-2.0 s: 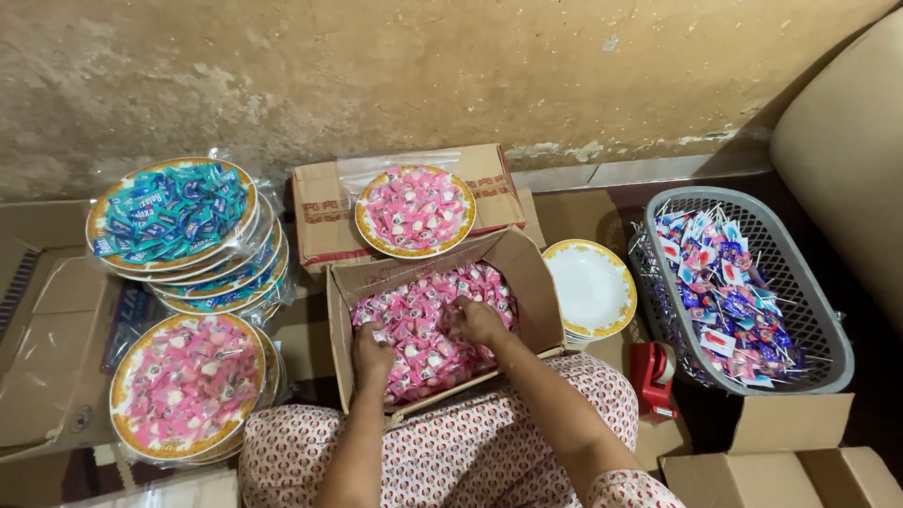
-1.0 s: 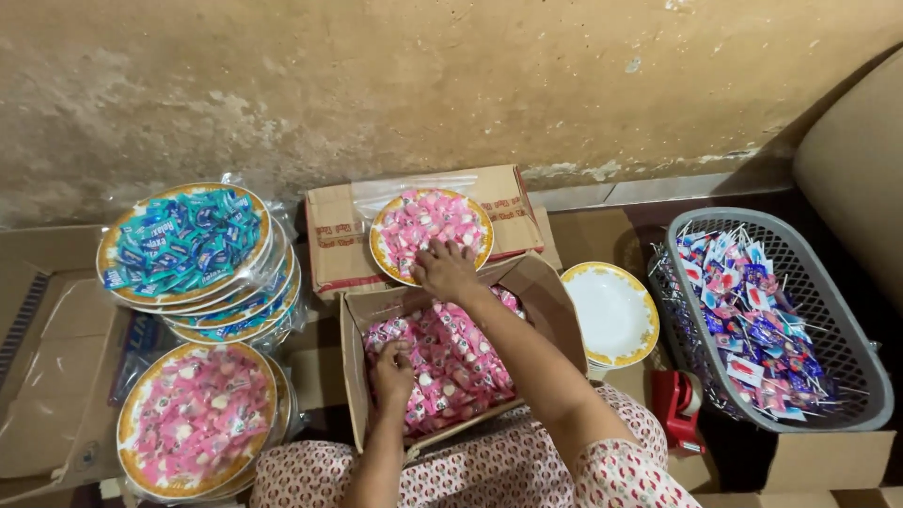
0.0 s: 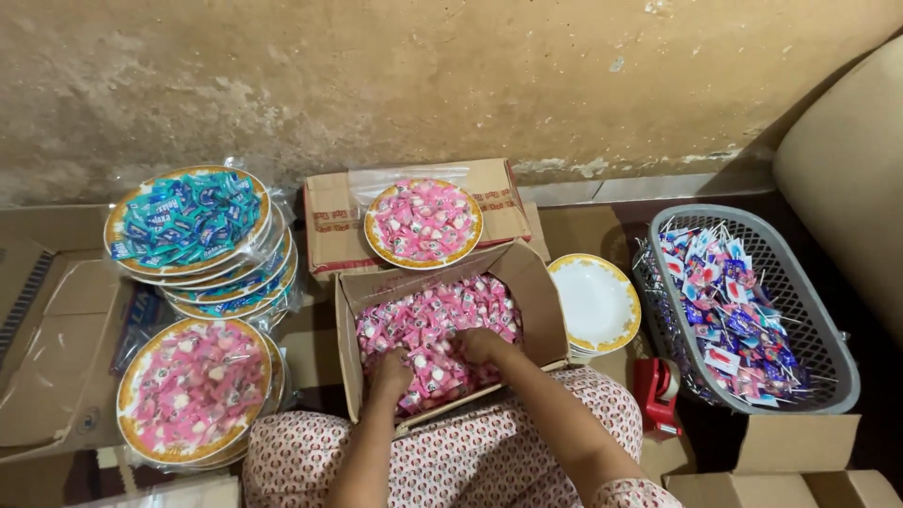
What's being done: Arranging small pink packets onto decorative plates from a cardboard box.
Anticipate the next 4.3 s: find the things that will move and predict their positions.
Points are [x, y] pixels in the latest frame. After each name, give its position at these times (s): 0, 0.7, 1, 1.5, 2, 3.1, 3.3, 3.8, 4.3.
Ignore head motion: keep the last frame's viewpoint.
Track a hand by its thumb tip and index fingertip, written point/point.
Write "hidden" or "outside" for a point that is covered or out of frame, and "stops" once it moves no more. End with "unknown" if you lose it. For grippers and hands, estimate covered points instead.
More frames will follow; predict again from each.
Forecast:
left hand: [407, 371]/[413, 360] [383, 325]/[387, 309] [390, 250]/[387, 227] [392, 340]/[396, 330] [395, 352]/[395, 336] [387, 260]/[402, 236] [392, 307]/[403, 295] [402, 345]/[410, 337] [401, 344]/[409, 338]
right hand: [463, 357]/[454, 349] [463, 317]/[460, 313] [450, 244]/[437, 223] [402, 245]/[401, 237] [465, 316]/[460, 307] [446, 234]/[435, 222] [409, 246]/[401, 229] [402, 239]/[408, 218] [400, 243]/[397, 223]

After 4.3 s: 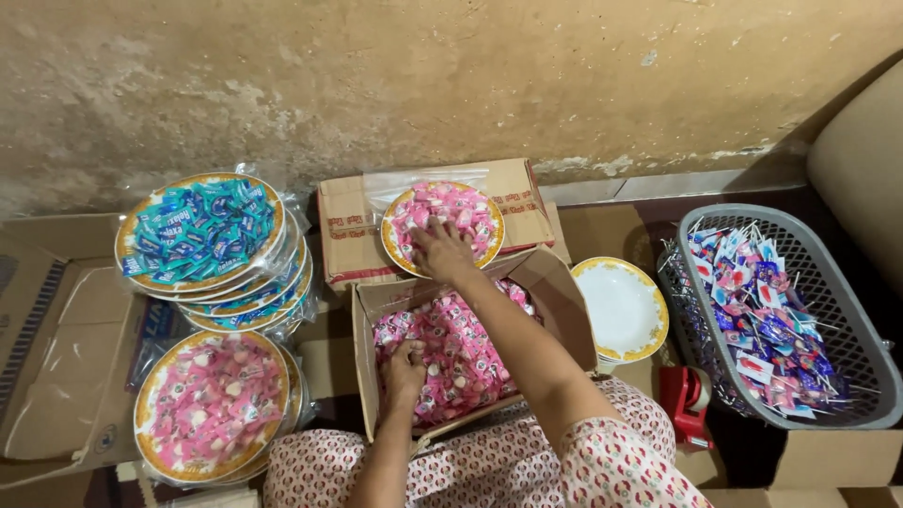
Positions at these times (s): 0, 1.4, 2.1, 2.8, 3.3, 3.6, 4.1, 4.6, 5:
left hand: [416, 357]/[424, 350] [415, 361]/[412, 354] [398, 284]/[391, 278] [405, 376]/[413, 356] [408, 241]/[383, 215] [396, 323]/[389, 311] [423, 370]/[426, 353] [388, 298]/[383, 277] [394, 289]/[382, 284]
right hand: [413, 255]/[410, 234] [473, 353]/[472, 343] [479, 270]/[481, 272] [470, 348]/[466, 337] [474, 224]/[486, 205] [475, 324]/[473, 308] [482, 372]/[472, 346] [496, 259]/[489, 253] [501, 245]/[499, 251]

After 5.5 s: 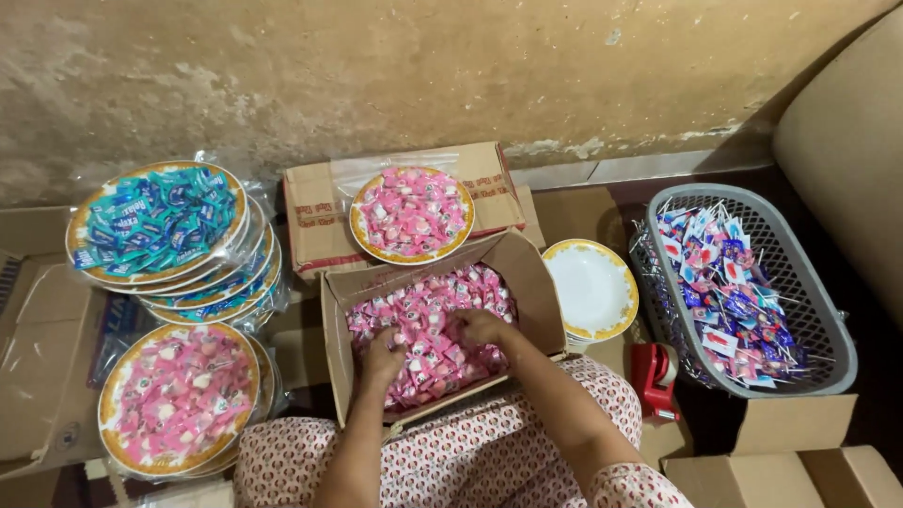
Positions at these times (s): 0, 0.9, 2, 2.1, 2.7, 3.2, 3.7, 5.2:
left hand: [408, 347]/[405, 335] [391, 224]/[368, 208] [385, 307]/[385, 291] [385, 260]/[385, 246] [375, 247]/[374, 244] [386, 332]/[391, 320] [402, 352]/[402, 331] [390, 246]/[381, 244]
right hand: [458, 340]/[447, 328] [463, 211]/[470, 193] [474, 291]/[455, 281] [455, 276]/[448, 255] [408, 226]/[399, 206] [403, 232]/[401, 213] [475, 353]/[466, 348] [472, 249]/[473, 247]

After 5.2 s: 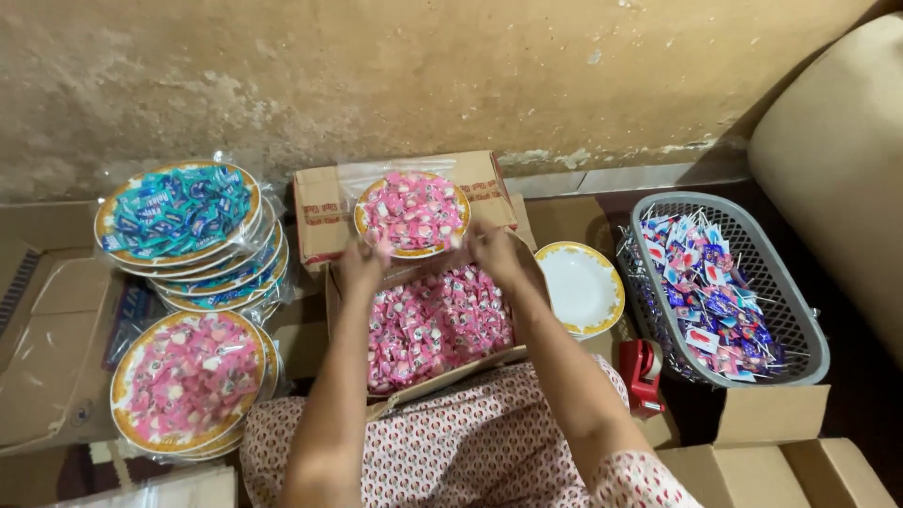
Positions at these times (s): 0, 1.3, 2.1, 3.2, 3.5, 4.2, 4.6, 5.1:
yellow-rimmed plate of pink candies: [412, 213] [412, 213] [414, 215] [412, 221] [409, 222] [424, 229] [413, 249] [387, 260]
clear plastic bag: [398, 176] [398, 176] [398, 176] [398, 181] [396, 184] [409, 205] [396, 218] [369, 231]
left hand: [386, 238]/[377, 238] [370, 293]/[373, 281] [358, 237]/[342, 220] [355, 234]/[344, 219] [351, 239]/[338, 225] [375, 277]/[356, 260] [354, 259]/[356, 255] [335, 276]/[330, 273]
right hand: [463, 242]/[463, 241] [468, 286]/[453, 276] [390, 235]/[383, 226] [455, 216]/[463, 202] [459, 212]/[459, 202] [468, 241]/[475, 229] [466, 262]/[471, 259] [480, 285]/[482, 280]

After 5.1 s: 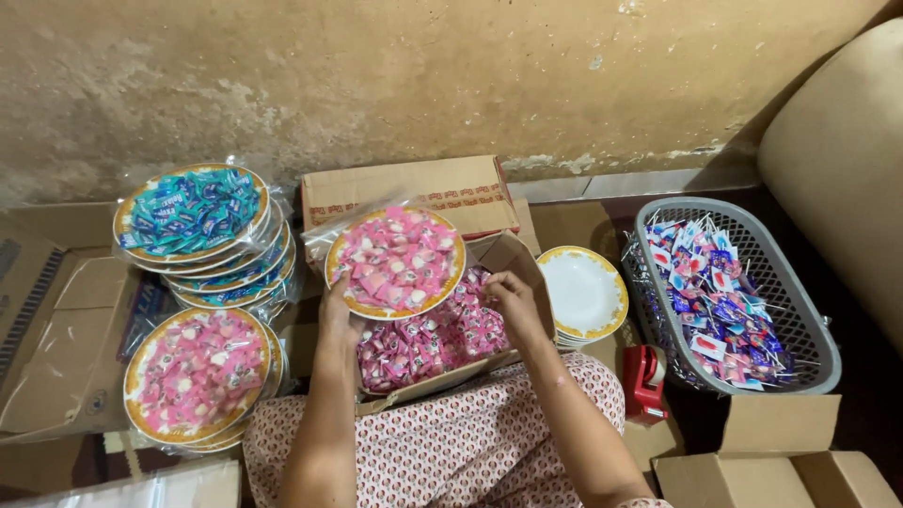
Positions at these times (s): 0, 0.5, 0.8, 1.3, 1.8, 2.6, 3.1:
yellow-rimmed plate of pink candies: [395, 262] [417, 263] [423, 238] [411, 206] [406, 203] [446, 184] [416, 226]
clear plastic bag: [378, 233] [400, 232] [412, 221] [401, 220] [402, 221] [454, 245] [434, 283]
left hand: [344, 276]/[340, 273] [364, 271]/[363, 266] [384, 295]/[354, 271] [374, 291]/[376, 279] [369, 290]/[369, 276] [393, 359]/[390, 320] [359, 240]/[372, 239]
right hand: [483, 288]/[486, 284] [469, 279]/[469, 276] [466, 263]/[469, 255] [440, 245]/[447, 232] [434, 238]/[448, 231] [468, 217]/[481, 218] [448, 248]/[457, 240]

